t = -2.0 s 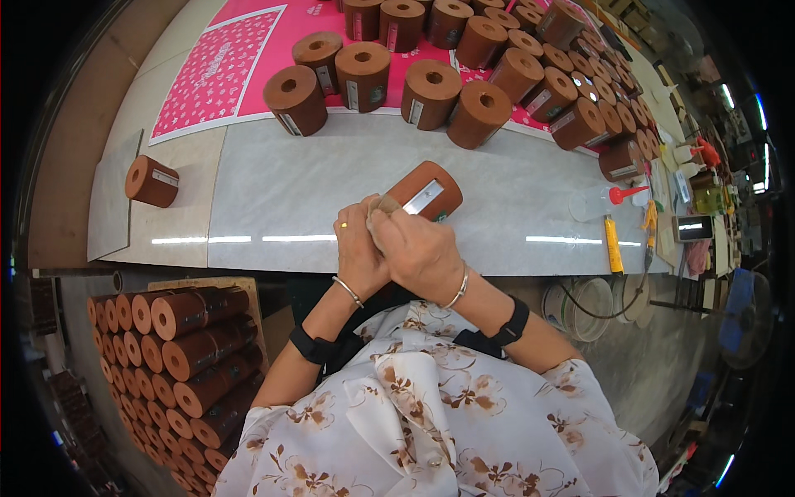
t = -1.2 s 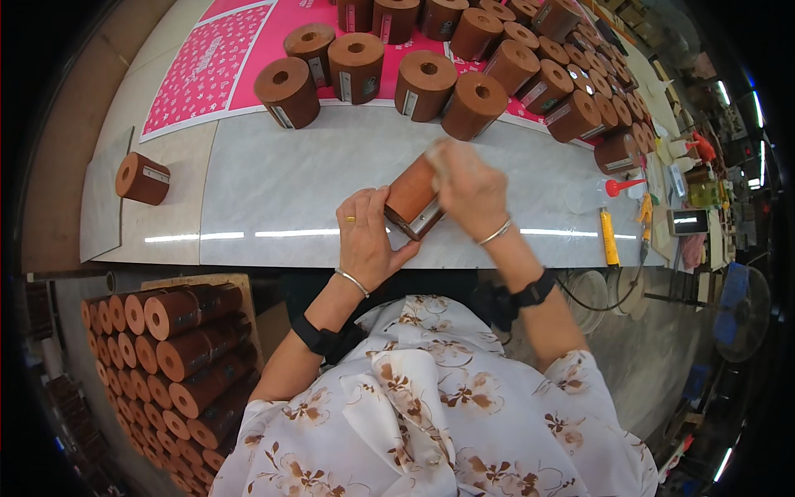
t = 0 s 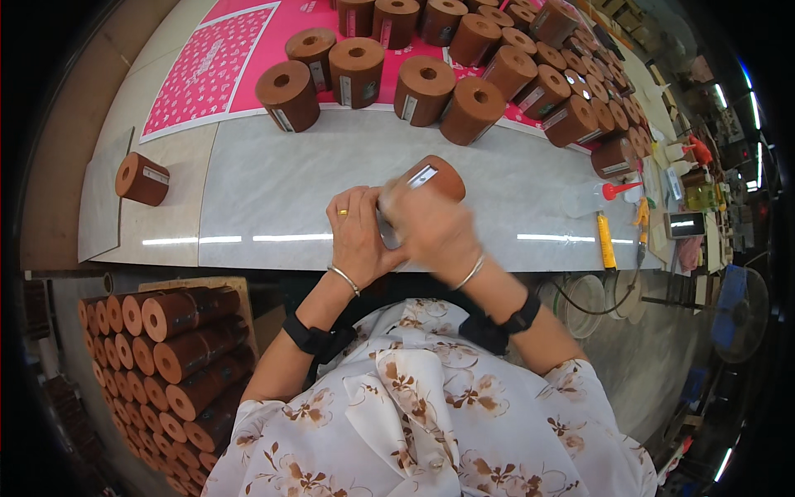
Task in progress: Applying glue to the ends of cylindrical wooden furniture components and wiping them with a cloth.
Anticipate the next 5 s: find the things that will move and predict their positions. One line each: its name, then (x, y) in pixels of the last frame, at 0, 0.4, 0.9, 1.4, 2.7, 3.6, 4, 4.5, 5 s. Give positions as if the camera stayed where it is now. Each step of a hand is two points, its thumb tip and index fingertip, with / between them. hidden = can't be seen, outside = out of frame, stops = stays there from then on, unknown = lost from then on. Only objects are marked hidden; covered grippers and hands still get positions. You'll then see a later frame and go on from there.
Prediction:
brown wooden cylinder with metal strips: (425, 193) (423, 203) (415, 200) (422, 203) (441, 205) (437, 203) (405, 175) (401, 142) (401, 149)
beige wiping cloth: (393, 196) (449, 167) (424, 168) (452, 167) (396, 209) (480, 163) (474, 163) hidden hidden
left hand: (407, 237)/(384, 189) (414, 246)/(391, 191) (417, 237)/(387, 186) (423, 248)/(385, 193) (420, 250)/(403, 199) (426, 257)/(402, 200) (420, 217)/(384, 154) (431, 179)/(382, 136) (427, 180)/(381, 146)
right hand: (404, 211)/(400, 195) (442, 179)/(440, 166) (421, 196)/(416, 183) (447, 179)/(447, 167) (410, 217)/(406, 211) (468, 184)/(468, 173) (474, 157)/(474, 155) (391, 179)/(385, 150) (390, 173)/(390, 148)

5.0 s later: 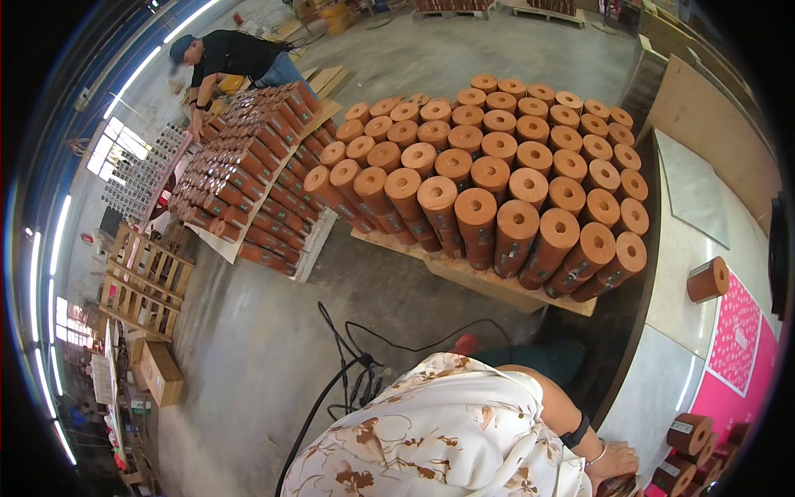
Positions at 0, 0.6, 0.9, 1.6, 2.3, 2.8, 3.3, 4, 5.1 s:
brown wooden cylinder with metal strips: (619, 487) (621, 481) (620, 482) (600, 476) (601, 474) (603, 479) (665, 362) (732, 247) (732, 260)
beige wiping cloth: hidden hidden hidden (619, 489) (636, 479) outside outside outside outside
left hand: outside/(628, 474) (594, 492)/(632, 468) outside/(626, 479) (584, 486)/(626, 468) (578, 485)/(625, 463) (578, 488)/(629, 463) (656, 391)/(673, 343) (734, 266)/(733, 226) (618, 495)/(639, 488)
right hand: (619, 488)/(630, 489) (623, 488)/(637, 489) outside (603, 491)/(618, 492) (621, 478)/(633, 478) outside outside outside outside

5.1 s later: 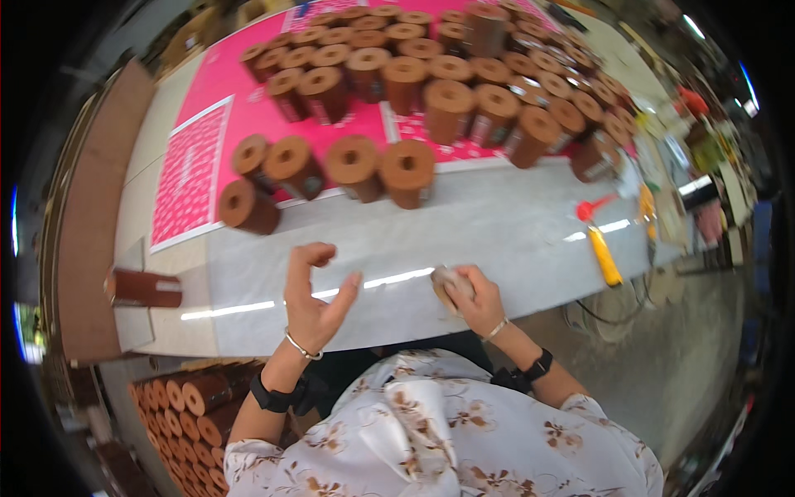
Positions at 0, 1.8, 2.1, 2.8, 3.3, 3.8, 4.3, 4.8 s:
beige wiping cloth: (448, 285) (561, 275) (560, 275) (574, 269) (542, 247) (544, 250) (543, 251) (573, 248)
clear squeeze bottle with red nozzle: (574, 216) (574, 216) (574, 216) (574, 216) (526, 217) (535, 215) (542, 219) (520, 221)
left hand: (344, 268)/(320, 247) (548, 276)/(547, 263) (555, 248)/(546, 197) (528, 253)/(533, 203) (461, 218)/(503, 179) (449, 208)/(503, 176) (452, 216)/(509, 183) (476, 235)/(498, 191)
right hand: (451, 287)/(453, 274) (571, 282)/(564, 262) (561, 285)/(564, 265) (581, 269)/(577, 258) (556, 247)/(542, 236) (556, 252)/(544, 244) (553, 252)/(541, 244) (583, 254)/(568, 243)

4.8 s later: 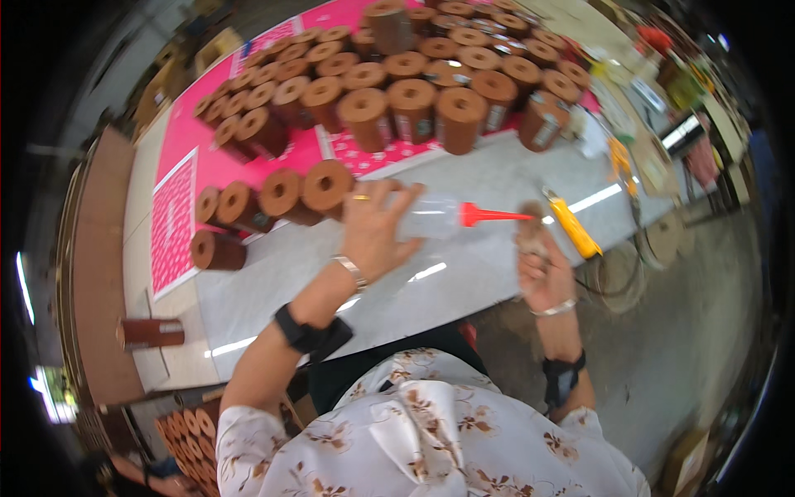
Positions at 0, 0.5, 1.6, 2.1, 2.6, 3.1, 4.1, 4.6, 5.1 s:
beige wiping cloth: (532, 226) (540, 246) (303, 284) (289, 320) (263, 319) (275, 288) (338, 255) (309, 278) (267, 322)
clear squeeze bottle with red nozzle: (435, 216) (474, 202) (449, 216) stops
brown wooden cylinder with metal strips: (327, 189) (327, 189) (279, 308) (290, 298) (288, 295) (295, 304) (293, 300) (279, 307) (281, 305)
left hand: (413, 238)/(420, 188) (468, 234)/(445, 182) (318, 319)/(269, 285) (330, 309)/(281, 280) (336, 307)/(281, 282) (337, 308)/(289, 278) (332, 312)/(281, 282) (307, 327)/(266, 303) (312, 329)/(266, 314)
right hand: (545, 230)/(525, 222) (553, 247)/(543, 233) (318, 295)/(298, 281) (303, 318)/(286, 314) (283, 314)/(264, 313) (290, 289)/(272, 285) (337, 250)/(335, 240) (311, 269)/(309, 256) (281, 325)/(266, 319)

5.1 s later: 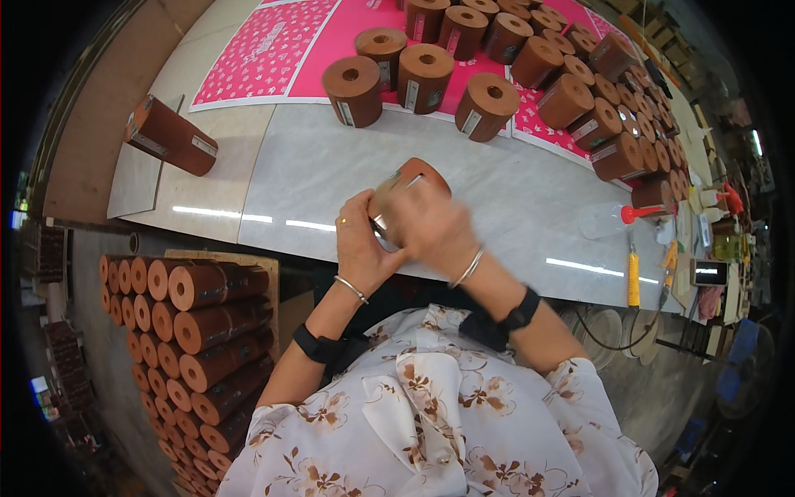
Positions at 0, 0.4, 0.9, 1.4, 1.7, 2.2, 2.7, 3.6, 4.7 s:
beige wiping cloth: (390, 200) (415, 173) (420, 190) (472, 177) (457, 174) (462, 180) (408, 210) (439, 205) (448, 206)
brown wooden cylinder with metal strips: (412, 193) (407, 208) (412, 213) (430, 209) (432, 210) (434, 214) (439, 204) (433, 225) (431, 227)
left hand: (409, 235)/(373, 191) (420, 242)/(375, 190) (422, 243)/(387, 194) (425, 251)/(393, 198) (429, 250)/(393, 196) (433, 256)/(397, 198) (425, 254)/(400, 200) (435, 266)/(406, 210) (431, 261)/(407, 203)
right hand: (402, 213)/(396, 196) (425, 177)/(420, 163) (416, 195)/(417, 181) (481, 171)/(480, 165) (448, 193)/(450, 180) (467, 190)/(466, 175) (426, 211)/(425, 200) (443, 222)/(441, 207) (452, 220)/(451, 208)

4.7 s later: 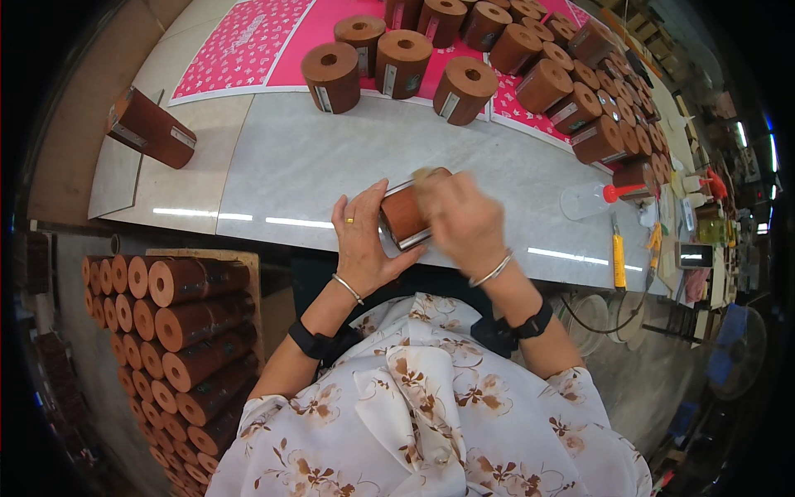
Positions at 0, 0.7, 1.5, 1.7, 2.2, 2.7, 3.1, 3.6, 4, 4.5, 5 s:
beige wiping cloth: (427, 186) (420, 210) (384, 203) (391, 159) (401, 192) (417, 185) (448, 243) (506, 245) (507, 245) (501, 247) (501, 249)
brown wooden cylinder with metal strips: (411, 210) (394, 190) (395, 187) (390, 196) (391, 193) (392, 196) (392, 191) (323, 173) (193, 151) (192, 134) (181, 142)
brown wooden cylinder with metal strips: (332, 77) (332, 77) (332, 77) (332, 77) (332, 77) (332, 77) (332, 77) (332, 77) (332, 77) (332, 77) (343, 96)
left hand: (413, 245)/(386, 186) (418, 223)/(377, 150) (419, 228)/(380, 166) (424, 230)/(383, 166) (418, 229)/(381, 168) (418, 229)/(376, 166) (417, 225)/(374, 165) (352, 209)/(305, 163) (218, 161)/(188, 126) (227, 133)/(196, 104) (372, 117)/(325, 80)
right hand: (432, 200)/(431, 188) (434, 208)/(432, 192) (396, 225)/(388, 209) (400, 182)/(394, 162) (405, 211)/(399, 194) (430, 198)/(422, 181) (465, 241)/(460, 229) (514, 244)/(516, 238) (514, 244)/(515, 237) (508, 248)/(511, 241) (509, 249)/(513, 242)

